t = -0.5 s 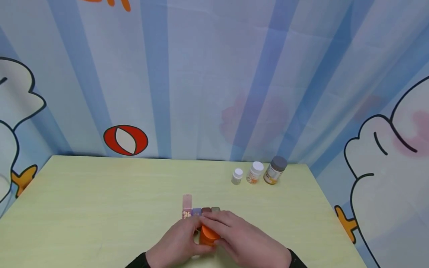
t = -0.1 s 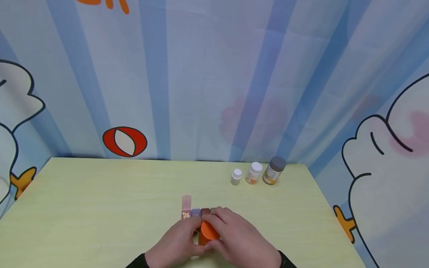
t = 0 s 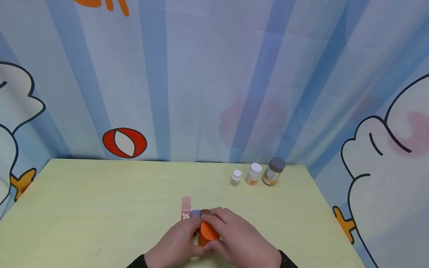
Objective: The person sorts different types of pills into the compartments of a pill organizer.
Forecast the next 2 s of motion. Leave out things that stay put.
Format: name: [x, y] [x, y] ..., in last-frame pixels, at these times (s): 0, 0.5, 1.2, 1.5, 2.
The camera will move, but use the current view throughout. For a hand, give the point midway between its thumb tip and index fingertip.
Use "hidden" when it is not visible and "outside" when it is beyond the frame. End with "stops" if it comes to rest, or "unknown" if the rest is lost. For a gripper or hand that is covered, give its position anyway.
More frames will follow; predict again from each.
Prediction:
orange pill bottle: [208, 234] [216, 175] stops
multicolored pill organizer: [200, 214] [200, 214] [198, 218] [197, 218] [188, 218]
left hand: [213, 229] [191, 204] [187, 214] stops
right hand: [204, 221] [215, 164] [195, 194] [192, 205] [190, 215]

